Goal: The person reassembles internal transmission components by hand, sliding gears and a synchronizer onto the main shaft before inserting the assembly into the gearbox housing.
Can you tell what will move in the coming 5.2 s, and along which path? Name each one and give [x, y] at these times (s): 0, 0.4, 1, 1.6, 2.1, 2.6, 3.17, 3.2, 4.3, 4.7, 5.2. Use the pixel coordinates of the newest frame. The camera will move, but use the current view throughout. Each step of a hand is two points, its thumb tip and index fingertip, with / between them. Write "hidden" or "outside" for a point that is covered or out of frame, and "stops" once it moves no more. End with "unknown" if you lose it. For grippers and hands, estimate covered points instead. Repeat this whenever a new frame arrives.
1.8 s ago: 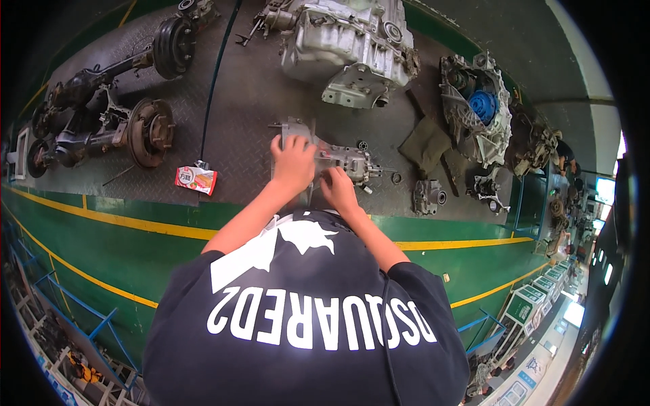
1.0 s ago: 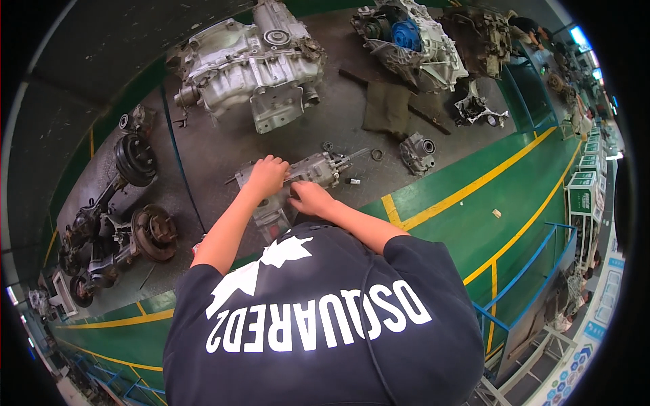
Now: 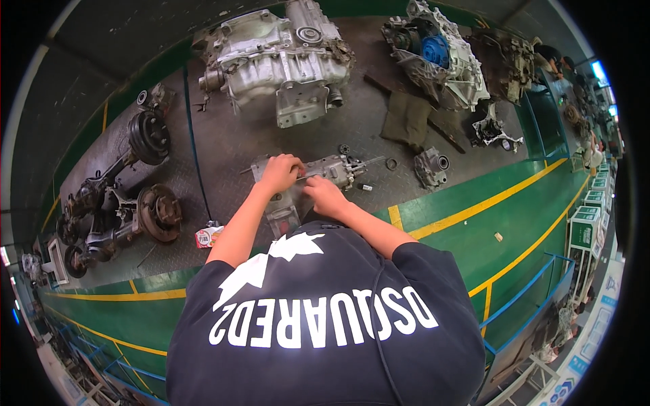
thin steel rod: [308, 177] [305, 179] [307, 178] [309, 177] [307, 177] [307, 178] [311, 177] [311, 176] [312, 195] [314, 196] [320, 184]
left hand: [295, 168]/[300, 169] [295, 169]/[300, 169] [298, 168]/[302, 169] [298, 167]/[302, 168] [298, 167]/[302, 165] [298, 167]/[302, 165] [298, 166]/[302, 165] [298, 166]/[302, 165] [296, 228]/[291, 224] [298, 227]/[293, 226] [282, 228]/[276, 229]
right hand: [310, 199]/[307, 192] [305, 201]/[307, 193] [311, 200]/[311, 193] [310, 199]/[311, 192] [312, 199]/[311, 191] [309, 201]/[310, 193] [312, 199]/[309, 194] [312, 199]/[308, 194] [317, 195]/[314, 190] [318, 195]/[317, 191] [333, 183]/[332, 176]

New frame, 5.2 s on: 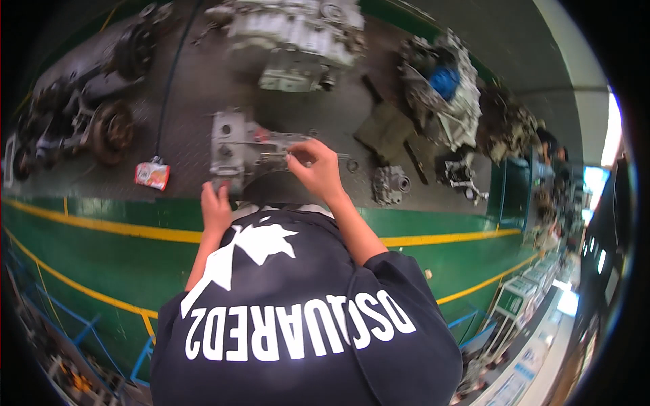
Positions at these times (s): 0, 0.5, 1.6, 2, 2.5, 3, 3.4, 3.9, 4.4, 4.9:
thin steel rod: [278, 155] [348, 155] [336, 155] [346, 174] [340, 190] [343, 198] [343, 216] [347, 238] [341, 256] [345, 250]
left hand: [224, 188]/[217, 187] [213, 223]/[200, 218] [270, 204]/[267, 199] [308, 167]/[308, 162] [296, 165]/[297, 162] [297, 162]/[296, 161] [302, 137]/[306, 134] [299, 128]/[298, 119] [311, 135]/[307, 126] [305, 133]/[299, 124]
right hand: [292, 159]/[293, 152] [354, 162]/[352, 162] [348, 168]/[343, 162] [356, 187]/[354, 182] [347, 200]/[344, 197] [349, 208]/[348, 204] [347, 225]/[347, 221] [348, 244]/[349, 241] [342, 261]/[343, 259] [345, 255]/[346, 253]

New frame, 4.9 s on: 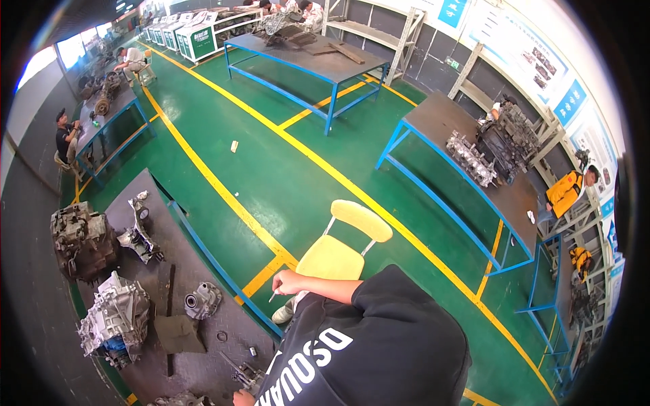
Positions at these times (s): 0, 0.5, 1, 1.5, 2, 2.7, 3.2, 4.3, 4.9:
thin steel rod: [273, 295] [243, 263] [223, 281] [219, 292] [221, 302] [228, 349] [244, 349] [236, 356] [233, 348]
left hand: [241, 384]/[241, 391] [241, 394]/[248, 402] [243, 387]/[250, 393] [249, 392]/[248, 396] [248, 395]/[252, 399] [246, 387]/[250, 396] [242, 381]/[246, 388] [240, 385]/[242, 393] [242, 389]/[242, 394]
right hand: [276, 292]/[274, 290] [255, 258]/[252, 256] [231, 271]/[228, 271] [226, 280]/[223, 280] [224, 291]/[223, 293] [227, 340]/[225, 341] [241, 338]/[239, 339] [233, 346]/[232, 347] [230, 338]/[229, 340]

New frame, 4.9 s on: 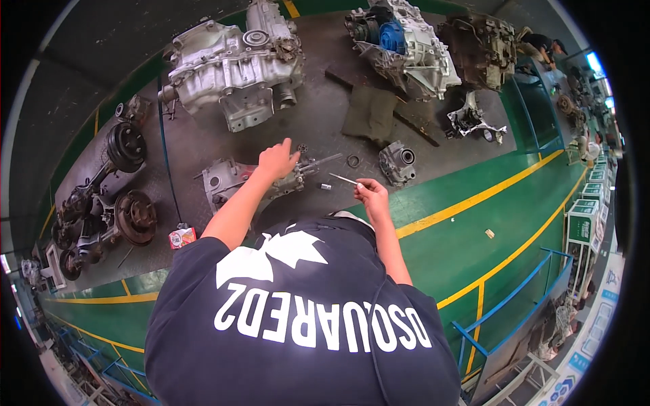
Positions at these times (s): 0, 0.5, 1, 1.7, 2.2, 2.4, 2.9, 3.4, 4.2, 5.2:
thin steel rod: [344, 180] [342, 178] [342, 180] [343, 181] [305, 159] [308, 161] hidden hidden hidden hidden
small dark metal part: hidden hidden hidden hidden [259, 176] [254, 205] [258, 215] [250, 232] [239, 255] [267, 254]
left hand: [290, 156]/[283, 152] [294, 155]/[291, 147] [293, 170]/[292, 165] [293, 162]/[289, 157] [260, 177]/[255, 172] [255, 208]/[250, 204] [262, 224]/[257, 220] [268, 230]/[261, 229] [258, 255]/[253, 259] [272, 255]/[266, 256]

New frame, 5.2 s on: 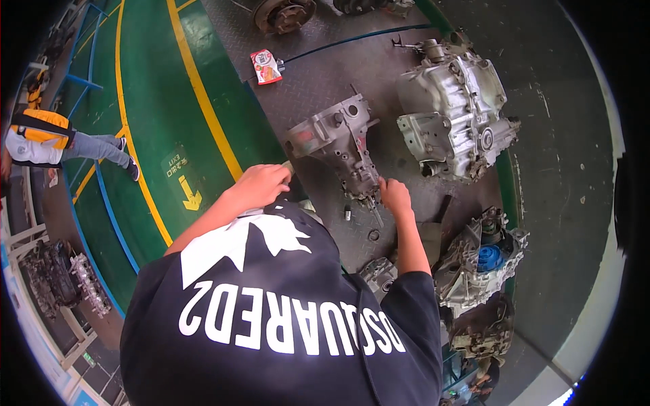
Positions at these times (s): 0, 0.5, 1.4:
small dark metal part: [286, 182] [332, 161] [332, 160]
left hand: [287, 189]/[284, 182] [331, 168]/[331, 161] [331, 164]/[332, 159]

